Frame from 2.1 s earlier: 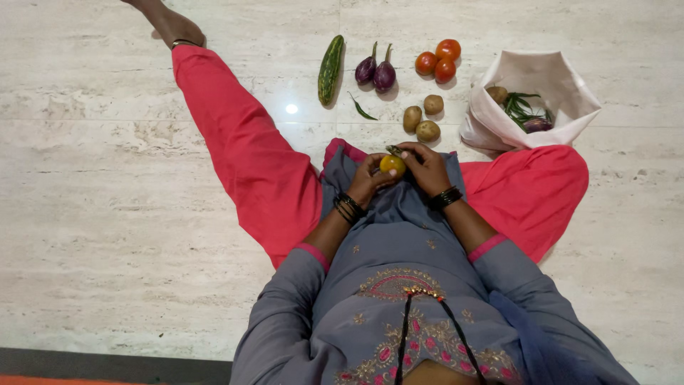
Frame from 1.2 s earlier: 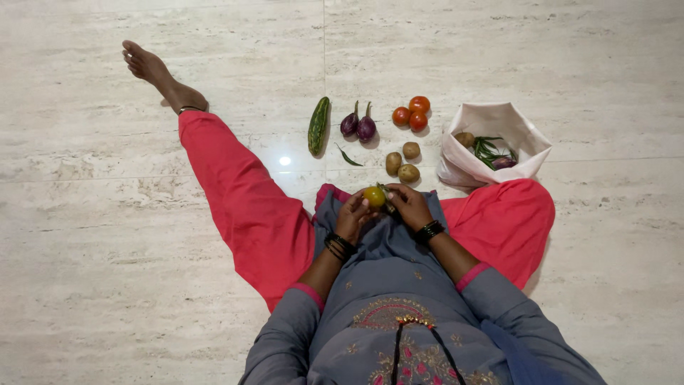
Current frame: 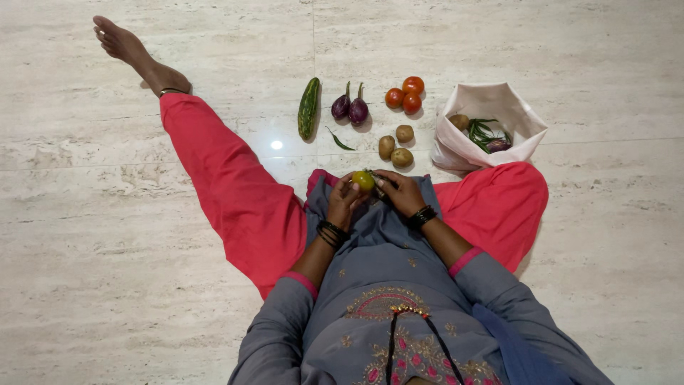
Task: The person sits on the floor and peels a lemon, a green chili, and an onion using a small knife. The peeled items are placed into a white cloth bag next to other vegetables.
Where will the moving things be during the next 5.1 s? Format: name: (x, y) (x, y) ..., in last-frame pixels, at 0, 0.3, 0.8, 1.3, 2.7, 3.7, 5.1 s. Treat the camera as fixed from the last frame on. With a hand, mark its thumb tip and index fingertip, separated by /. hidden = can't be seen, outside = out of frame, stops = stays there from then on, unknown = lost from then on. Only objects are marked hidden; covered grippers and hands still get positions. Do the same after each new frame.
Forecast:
left hand: (356, 185)/(355, 175) (365, 190)/(363, 177) (357, 184)/(355, 173) (360, 186)/(353, 170) (344, 179)/(349, 179) (366, 188)/(366, 179) (368, 192)/(366, 179)

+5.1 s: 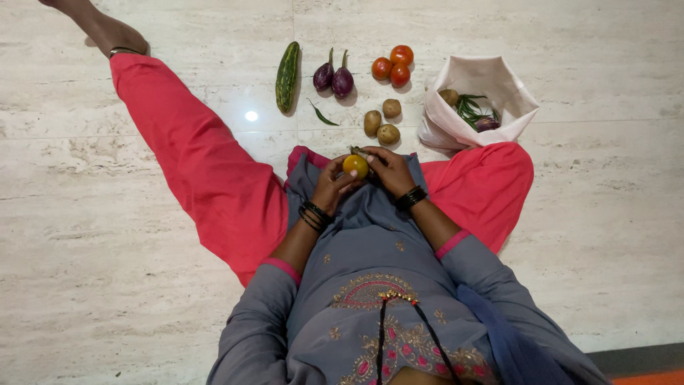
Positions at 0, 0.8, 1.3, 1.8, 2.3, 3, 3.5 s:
yellow round tomato-like fruit: (355, 167) (351, 167) (351, 171) (341, 166) (352, 167) (354, 169) (347, 172)
left hand: (354, 172)/(351, 158) (346, 167)/(347, 157) (349, 169)/(350, 157) (338, 165)/(334, 161) (347, 171)/(343, 160) (354, 177)/(346, 157) (339, 168)/(341, 159)
right hand: (368, 158)/(362, 150) (363, 164)/(359, 154) (365, 167)/(357, 157) (363, 174)/(357, 161) (369, 164)/(362, 155) (368, 165)/(362, 154) (363, 171)/(358, 161)

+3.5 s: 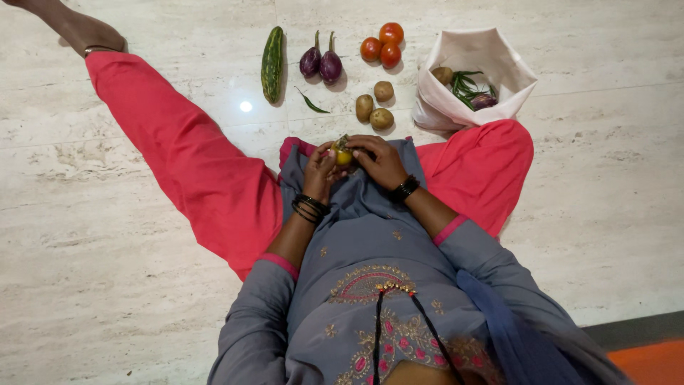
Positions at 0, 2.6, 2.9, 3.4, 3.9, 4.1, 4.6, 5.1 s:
yellow round tomato-like fruit: (342, 155) (418, 34) stops
green chili: hidden hidden hidden hidden hidden hidden (484, 70) (357, 167)
white cloth bag of vegetables: (473, 80) (498, 62) (500, 64) (499, 67) (494, 65) stops
left hand: (333, 151)/(334, 142) (340, 156)/(340, 148) (342, 155)/(343, 148) (342, 156)/(343, 148) (341, 158)/(344, 150) (343, 157)/(346, 149) (340, 153)/(344, 146) (349, 153)/(356, 151)
right hand: (356, 155)/(350, 144) (518, 50)/(517, 45) (449, 103)/(454, 94) (492, 60)/(491, 47) (475, 80)/(483, 64) (479, 82)/(488, 65) (499, 72)/(498, 62) (364, 172)/(361, 162)

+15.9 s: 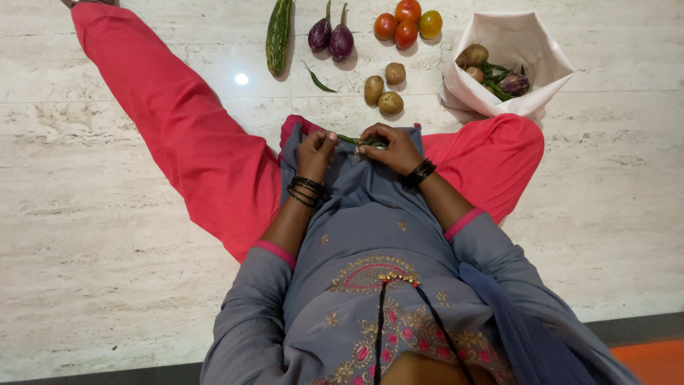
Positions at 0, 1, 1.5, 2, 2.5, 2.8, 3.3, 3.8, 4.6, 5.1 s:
left hand: (333, 135)/(335, 140) (340, 137)/(341, 141) (352, 145)/(351, 149) (347, 142)/(347, 145) (346, 144)/(344, 147) (346, 142)/(345, 145) (351, 147)/(349, 151) (352, 147)/(350, 152) (332, 133)/(331, 138) (347, 143)/(345, 144)

